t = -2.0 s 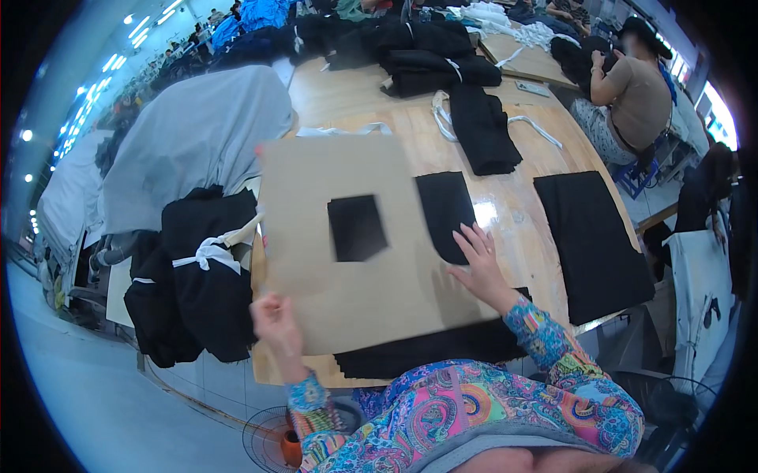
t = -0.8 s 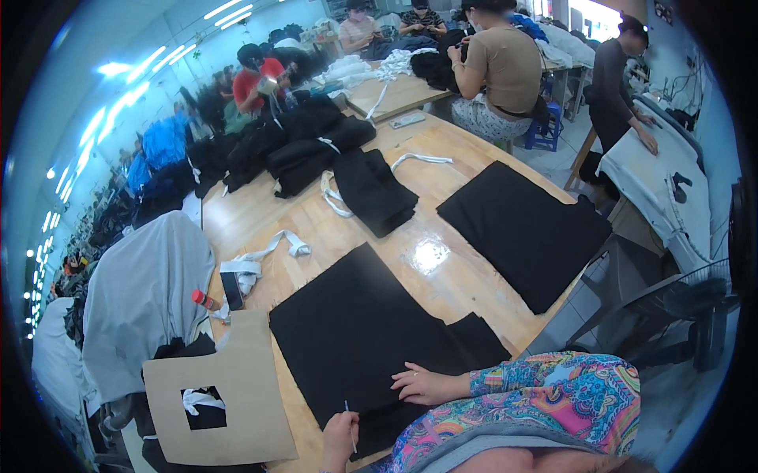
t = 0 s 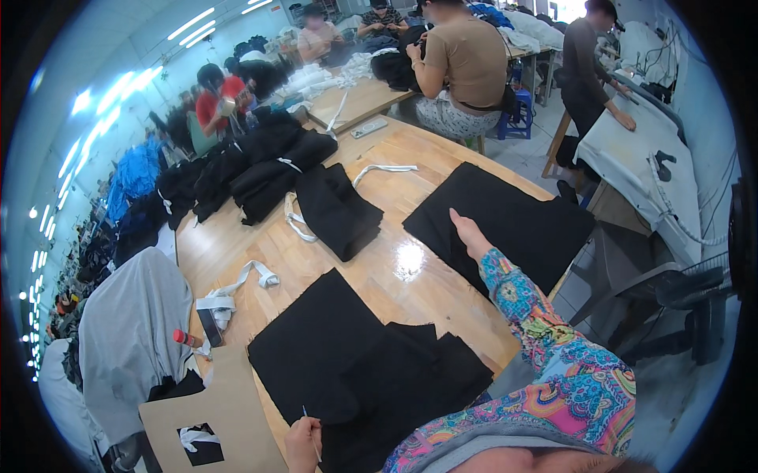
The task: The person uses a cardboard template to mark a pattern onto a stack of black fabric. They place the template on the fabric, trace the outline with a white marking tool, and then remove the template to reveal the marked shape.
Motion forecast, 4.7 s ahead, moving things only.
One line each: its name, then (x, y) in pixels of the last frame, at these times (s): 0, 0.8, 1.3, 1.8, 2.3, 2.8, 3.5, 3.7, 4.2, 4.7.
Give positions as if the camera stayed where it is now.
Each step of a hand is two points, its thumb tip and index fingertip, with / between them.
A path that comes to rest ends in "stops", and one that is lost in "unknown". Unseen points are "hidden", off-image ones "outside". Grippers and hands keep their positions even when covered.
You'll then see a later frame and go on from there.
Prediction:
thin white marking pen: (310, 428) (247, 415) (290, 315) (352, 194) (502, 289) (515, 318) (461, 375) (472, 365) (481, 357) hidden
black fabric panel: (349, 372) (354, 365) (413, 300) (436, 132) (491, 238) (493, 232) (486, 233) stops
black fabric panel: hidden hidden hidden (408, 322) (408, 322) (408, 322) (408, 322) (300, 405) (313, 396) (339, 376)
left hand: (316, 426)/(315, 425) (280, 435)/(274, 435) (247, 313)/(235, 317) (377, 164)/(371, 170) (502, 302)/(507, 299) (519, 324)/(519, 320) (468, 374)/(465, 369) (474, 373)/(470, 367) (479, 365)/(480, 361) (432, 387)/(430, 383)
right hand: (449, 209)/(445, 221) (388, 336)/(370, 323) (523, 201)/(521, 187) (545, 56)/(536, 50) (579, 196)/(571, 193) (592, 218)/(588, 210) (391, 251)/(390, 248) (342, 285)/(346, 279) (350, 274)/(353, 270) (352, 272)/(355, 269)

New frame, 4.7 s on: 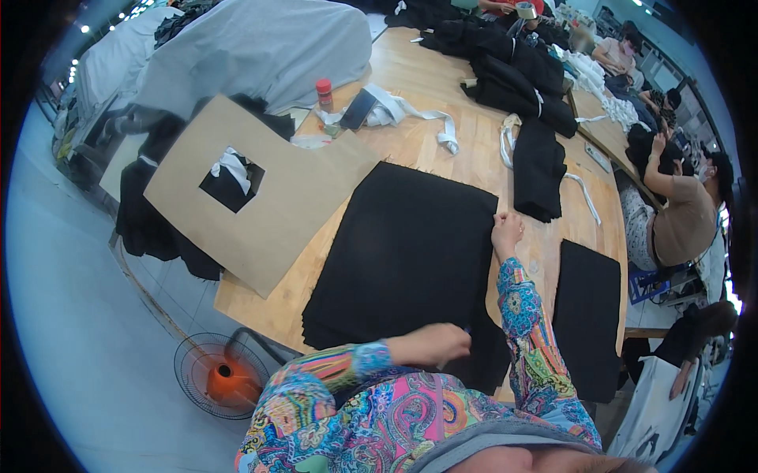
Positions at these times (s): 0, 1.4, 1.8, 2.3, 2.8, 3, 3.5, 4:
cardboard template with pocket cutout: (258, 195) (229, 196) (225, 196) (428, 277) (423, 277) (420, 273) (422, 278) (421, 281)
thin white marking pen: hidden (190, 253) (128, 316) (339, 267) (350, 261) (351, 264) stops
black fabric panel: (409, 263) (426, 257) stops
left hand: (462, 355)/(462, 350) (198, 234)/(190, 244) (158, 254)/(135, 281) (360, 259)/(348, 257) (365, 258)/(354, 251) (367, 260)/(356, 252) (367, 260)/(357, 256) (364, 264)/(354, 260)
right hand: (495, 216)/(499, 216) (398, 278)/(415, 248) (489, 236)/(506, 215) (606, 242)/(621, 233) (397, 204)/(405, 177) unknown

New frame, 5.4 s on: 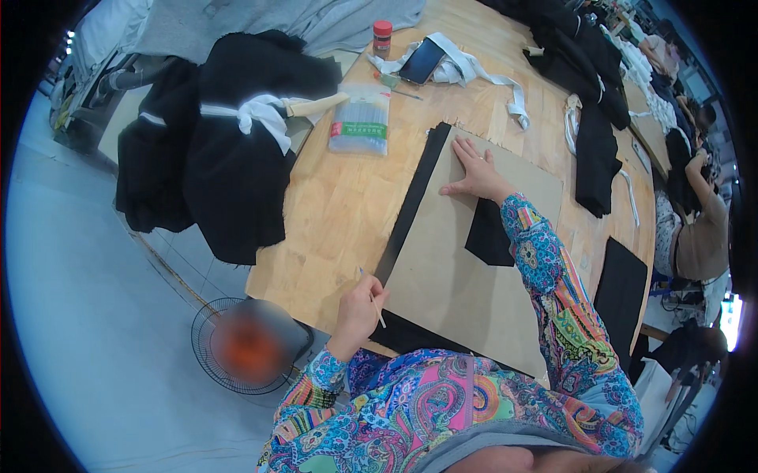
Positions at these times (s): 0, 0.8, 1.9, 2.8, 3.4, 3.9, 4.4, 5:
thin white marking pen: (373, 300) (369, 304) (423, 220) (493, 202) (498, 208) (440, 182) (448, 188) (449, 189)
left hand: (386, 293)/(377, 293) (383, 295)/(373, 295) (434, 238)/(429, 223) (506, 208)/(504, 204) (508, 209)/(505, 205) (456, 188)/(452, 186) stops

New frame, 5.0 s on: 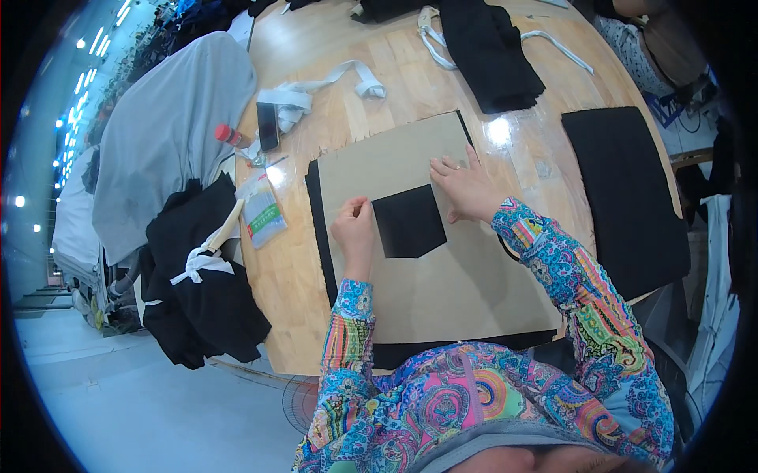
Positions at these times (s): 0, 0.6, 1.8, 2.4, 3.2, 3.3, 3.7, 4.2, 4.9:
thin white marking pen: (356, 209) (356, 209) (396, 266) (377, 264) (426, 253) (427, 253) (409, 262) (399, 265) (406, 194)
left hand: (365, 202)/(363, 201) (365, 201)/(362, 200) (406, 257)/(406, 254) (388, 256)/(386, 253) (437, 244)/(436, 241) (438, 244)/(437, 241) (421, 252)/(420, 249) (410, 258)/(410, 255) (416, 190)/(416, 186)

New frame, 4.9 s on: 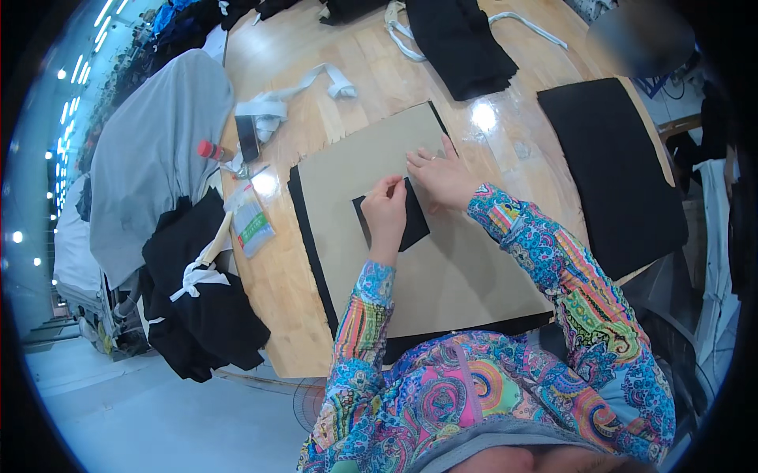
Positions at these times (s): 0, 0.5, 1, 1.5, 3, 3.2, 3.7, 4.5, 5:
cardboard template with pocket cutout: (415, 234) (415, 235) (414, 236) (412, 236) (303, 241) (242, 253) (253, 257) (276, 244) (276, 244)
thin white marking pen: (390, 189) (395, 186) (417, 243) (384, 259) (260, 366) (240, 359) (286, 354) (348, 286) (372, 240)
black fabric panel: (411, 221) (411, 221) (411, 221) (411, 221) (411, 221) (411, 221) (411, 221) (443, 244) (455, 253)
left hand: (400, 183)/(399, 180) (404, 179)/(403, 175) (427, 234)/(425, 229) (397, 249)/(396, 246) (252, 331)/(248, 344) (231, 338)/(230, 347) (277, 333)/(279, 326) (377, 315)/(373, 312) (356, 295)/(348, 286)

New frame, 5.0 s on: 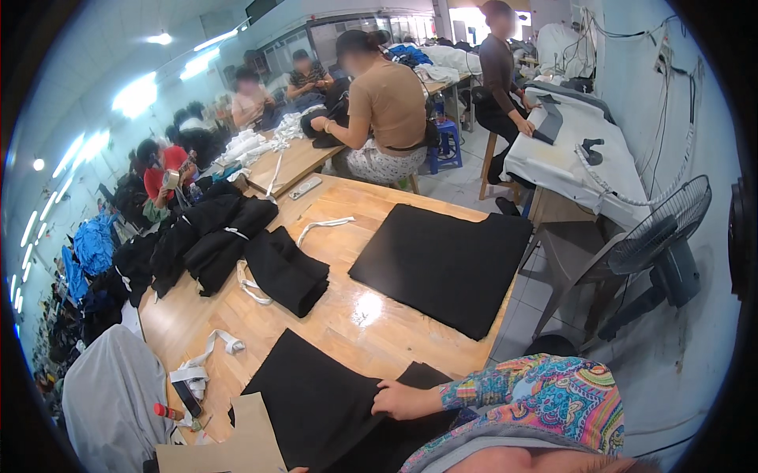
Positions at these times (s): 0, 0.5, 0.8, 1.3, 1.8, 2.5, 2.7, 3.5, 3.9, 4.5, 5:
thin white marking pen: (294, 432) (274, 368) (263, 318) (371, 277) (461, 321) outside outside (427, 409) (428, 403) (429, 395) outside
black fabric panel: (338, 408) (402, 378) (390, 314) (394, 226) (437, 269) (430, 265) stops
left hand: outside (280, 446)/(271, 432) (269, 293)/(261, 303) (387, 278)/(386, 278) (468, 330)/(468, 330) outside outside (436, 413)/(431, 411) (438, 410)/(433, 408) (444, 398)/(434, 397) outside
right hand: (385, 412)/(372, 412) (498, 243)/(490, 238) (408, 186)/(411, 183) (476, 143)/(469, 145) (524, 225)/(520, 228) (411, 299)/(401, 292) (356, 352)/(347, 341) (301, 341)/(302, 335) (301, 341)/(303, 336) (302, 333)/(305, 329) (315, 368)/(303, 355)

